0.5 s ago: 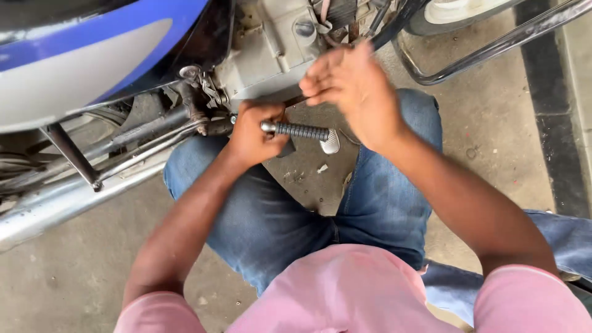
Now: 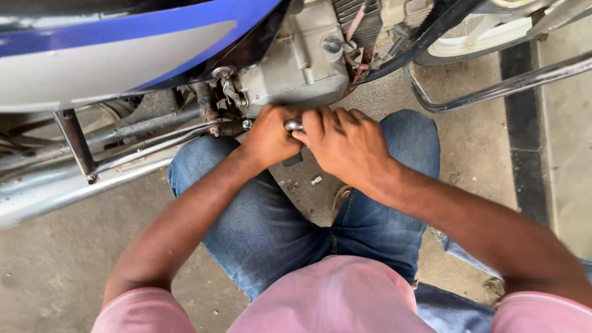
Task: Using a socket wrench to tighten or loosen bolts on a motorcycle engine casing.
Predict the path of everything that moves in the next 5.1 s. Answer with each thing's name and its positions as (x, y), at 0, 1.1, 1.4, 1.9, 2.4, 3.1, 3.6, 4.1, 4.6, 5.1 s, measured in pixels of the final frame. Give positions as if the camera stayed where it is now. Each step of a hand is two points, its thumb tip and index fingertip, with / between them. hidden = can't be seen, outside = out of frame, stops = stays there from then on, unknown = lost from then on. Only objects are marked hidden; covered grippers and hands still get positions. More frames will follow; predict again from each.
metal lever with ribbed black grip: (313, 127) (307, 127) (309, 127) (283, 131) (259, 138) (272, 145) (283, 130) (253, 101) (274, 142) (304, 92)
left hand: (300, 137)/(297, 128) (297, 136)/(306, 121) (295, 133)/(296, 131) (298, 122)/(284, 124) (292, 97)/(280, 117) (295, 112)/(292, 133) (307, 105)/(300, 116) (287, 73)/(274, 80) (292, 136)/(282, 122) (240, 154)/(227, 138)
right hand: (296, 132)/(318, 126) (299, 139)/(315, 129) (340, 121)/(332, 140) (409, 199)/(412, 194) (373, 222)/(381, 216) (378, 176)/(384, 172) (381, 188)/(380, 193) (532, 85)/(508, 83) (395, 225)/(393, 225) (365, 278)/(362, 278)

